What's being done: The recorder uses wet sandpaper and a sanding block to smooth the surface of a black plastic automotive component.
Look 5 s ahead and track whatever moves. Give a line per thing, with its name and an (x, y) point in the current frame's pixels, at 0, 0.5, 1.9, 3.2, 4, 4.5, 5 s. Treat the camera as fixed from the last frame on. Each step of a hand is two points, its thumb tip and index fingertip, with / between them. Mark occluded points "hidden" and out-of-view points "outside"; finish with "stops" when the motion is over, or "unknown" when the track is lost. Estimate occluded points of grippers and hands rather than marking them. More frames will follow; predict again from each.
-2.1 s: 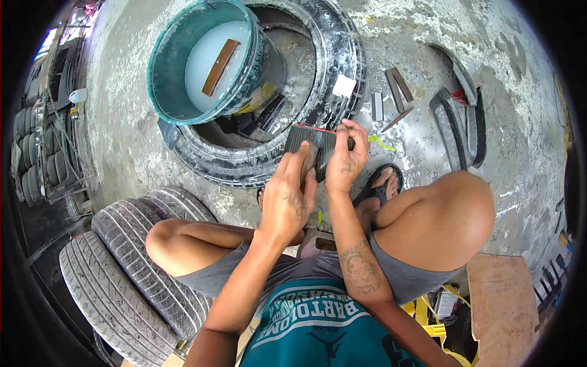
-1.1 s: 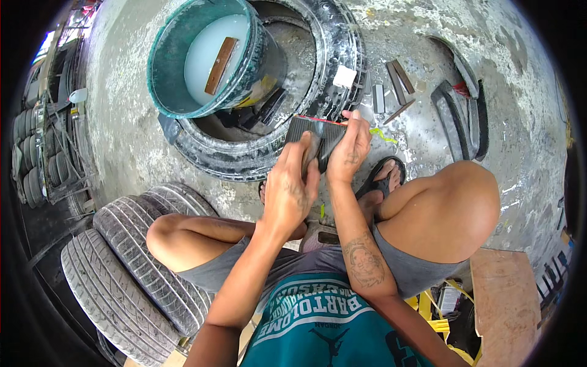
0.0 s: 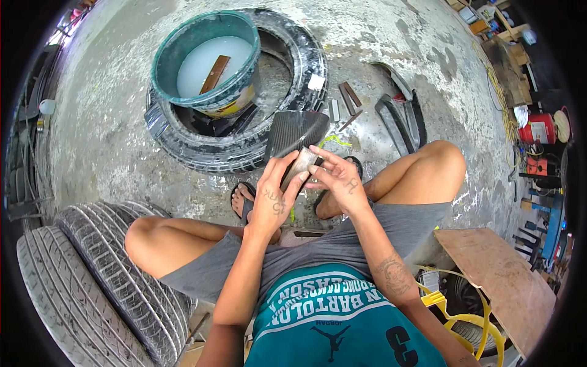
light wooden sanding block: (300, 168) (269, 171) (277, 209) (248, 86) (192, 117) (244, 147) (247, 153)
black sandpaper sheet: (296, 176) (283, 180) (283, 189) (305, 168) (278, 173) (301, 136) (304, 129)
left hand: (304, 177)/(295, 154) (271, 178)/(265, 164) (269, 180)/(282, 175) (255, 69)/(248, 60) (196, 131)/(192, 121) (252, 149)/(242, 135) (230, 149)/(248, 125)
right hand: (311, 168)/(311, 147) (292, 172)/(284, 153) (290, 174)/(287, 153) (318, 160)/(316, 152) (289, 158)/(285, 151) (311, 112)/(304, 105) (314, 107)/(307, 100)

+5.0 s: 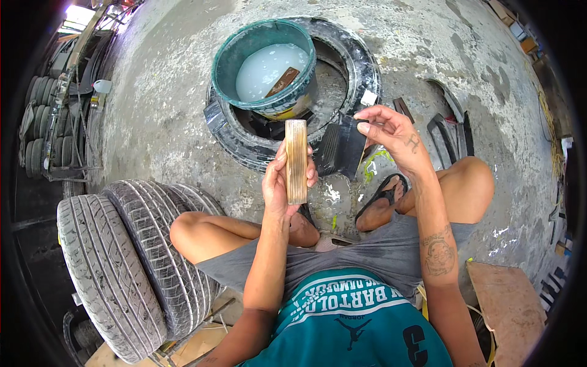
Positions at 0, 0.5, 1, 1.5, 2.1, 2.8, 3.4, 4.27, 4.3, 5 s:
black plastic car part with red edge: (330, 148) (330, 148) (330, 148) hidden hidden (347, 146) (346, 159) (351, 160) (351, 161) (345, 159)
light wooden sanding block: (296, 161) (332, 163) (318, 159) (300, 148) (324, 174) (319, 145) (325, 151) (332, 140) (332, 140) (320, 139)
black sandpaper sheet: (349, 146) (331, 159) (331, 130) (319, 157) (324, 157) (313, 144) (320, 149) hidden hidden (315, 137)
left hand: (280, 156)/(300, 136) (321, 152)/(330, 134) (305, 144)/(316, 130) (309, 144)/(298, 118) (302, 149)/(319, 140) (329, 144)/(314, 124) (330, 152)/(322, 137) (333, 146)/(333, 131) (333, 143)/(332, 127) (327, 139)/(318, 128)
right hand: (360, 126)/(355, 118) (343, 134)/(338, 115) (357, 119)/(352, 110) (331, 155)/(331, 146) (339, 140)/(342, 139) (372, 115)/(378, 122) (369, 135)/(368, 144) (374, 132)/(365, 133) stops

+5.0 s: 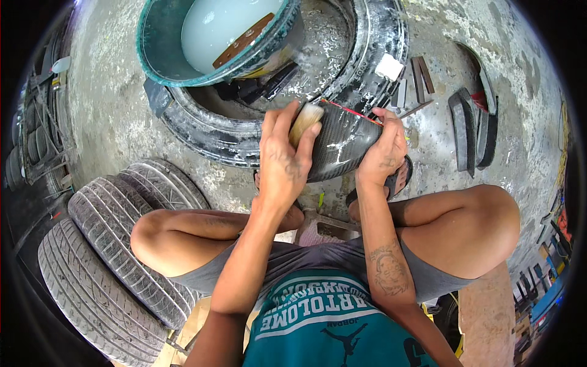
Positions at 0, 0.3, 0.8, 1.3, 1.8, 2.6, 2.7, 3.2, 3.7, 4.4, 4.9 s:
black plastic car part with red edge: (339, 138) (349, 137) (347, 139) (346, 139) (348, 138) (352, 139) (348, 137) (334, 143) (332, 141) (348, 139) (349, 141)
light wooden sanding block: (304, 126) (324, 131) (327, 131) (325, 119) (328, 115) (332, 128) (326, 115) (301, 103) (265, 89) (336, 130) (333, 104)
black sandpaper sheet: (295, 123) hidden hidden hidden hidden hidden hidden hidden (244, 96) hidden hidden
left hand: (315, 127)/(302, 106) (334, 130)/(319, 111) (336, 127)/(324, 114) (336, 111)/(324, 101) (339, 111)/(327, 102) (339, 125)/(329, 112) (333, 110)/(321, 98) (239, 20)/(227, 20) (283, 88)/(259, 70) (344, 134)/(332, 118) (342, 104)/(324, 89)
right hand: (389, 118)/(374, 114) (387, 116)/(372, 112) (382, 116)/(370, 115) (382, 115)/(369, 114) (384, 114)/(371, 113) (383, 116)/(369, 116) (384, 114)/(369, 113) (390, 119)/(374, 117) (386, 116)/(371, 117) (375, 120)/(372, 128) (372, 121)/(371, 130)

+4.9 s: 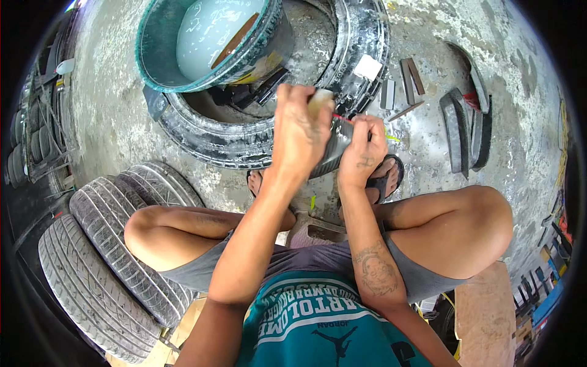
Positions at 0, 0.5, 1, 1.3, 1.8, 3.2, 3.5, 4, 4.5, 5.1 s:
black plastic car part with red edge: (337, 144) (328, 145) (332, 149) (317, 148) (334, 149) (317, 153) (322, 152) (324, 152) (331, 151) (319, 150)
light wooden sanding block: (317, 107) (305, 157) (316, 143) (293, 125) (320, 121) (309, 115) (304, 131) (304, 146) (319, 119) (300, 119)
left hand: (326, 107)/(309, 93) (317, 154)/(299, 138) (322, 147)/(309, 128) (301, 117)/(286, 104) (328, 124)/(317, 107) (318, 117)/(307, 99) (314, 134)/(303, 115) (314, 145)/(305, 127) (328, 121)/(317, 105) (310, 114)/(296, 104)
right hand: (358, 124)/(357, 133) (354, 132)/(350, 142) (352, 136)/(349, 143) (351, 133)/(348, 142) (353, 130)/(349, 139) (350, 131)/(347, 140) (352, 131)/(349, 142) (355, 132)/(353, 143) (353, 129)/(350, 137) (350, 130)/(347, 139)

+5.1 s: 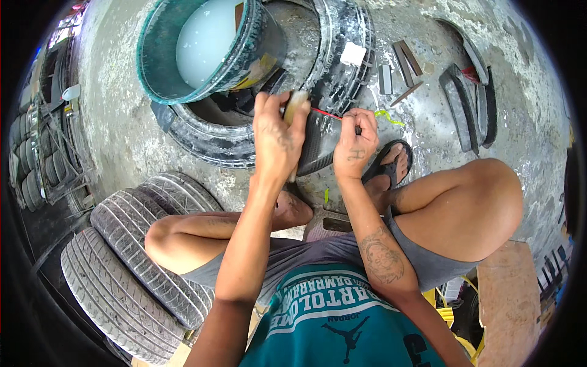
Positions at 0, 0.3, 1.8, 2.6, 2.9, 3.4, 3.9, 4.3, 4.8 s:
black plastic car part with red edge: (318, 139) (330, 141) (327, 140) (317, 142) stops
light wooden sanding block: (294, 112) (313, 116) (309, 115) (294, 121) (298, 129) (296, 110) (309, 102) (190, 50) (194, 75)
black sandpaper sheet: hidden hidden hidden hidden hidden hidden hidden (192, 54) (196, 90)
left hand: (303, 106)/(289, 99) (320, 116)/(307, 103) (318, 114)/(305, 102) (305, 118)/(292, 106) (308, 128)/(299, 115) (306, 110)/(296, 94) (319, 107)/(311, 88) (203, 21)/(192, 23) (195, 72)/(188, 60)
right hand: (347, 116)/(345, 126) (348, 117)/(347, 126) (348, 114)/(348, 124) (344, 116)/(344, 125) (342, 118)/(343, 127) (345, 116)/(346, 127) (343, 117)/(344, 126) (353, 118)/(353, 129) (356, 122)/(355, 133)

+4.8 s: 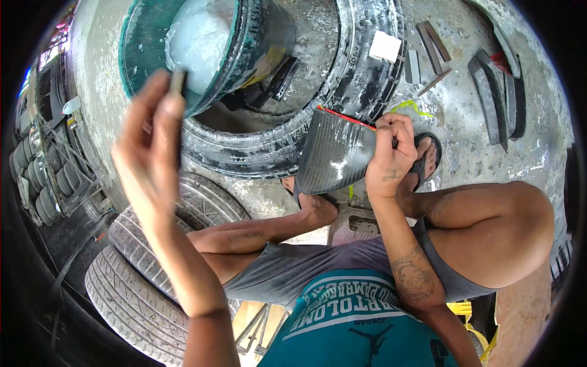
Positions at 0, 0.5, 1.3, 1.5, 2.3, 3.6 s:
black plastic car part with red edge: (336, 150) (342, 143) (341, 140) (360, 144) hidden (346, 147)
light wooden sanding block: (175, 96) (336, 150) (325, 167) (345, 130) (311, 132) (325, 130)
black sandpaper sheet: (182, 115) (243, 134) (335, 168) hidden hidden hidden
left hand: (175, 96)/(165, 77) (335, 157)/(332, 134) (331, 170)/(319, 148) (345, 145)/(340, 122) (308, 156)/(338, 117) (332, 129)/(319, 108)

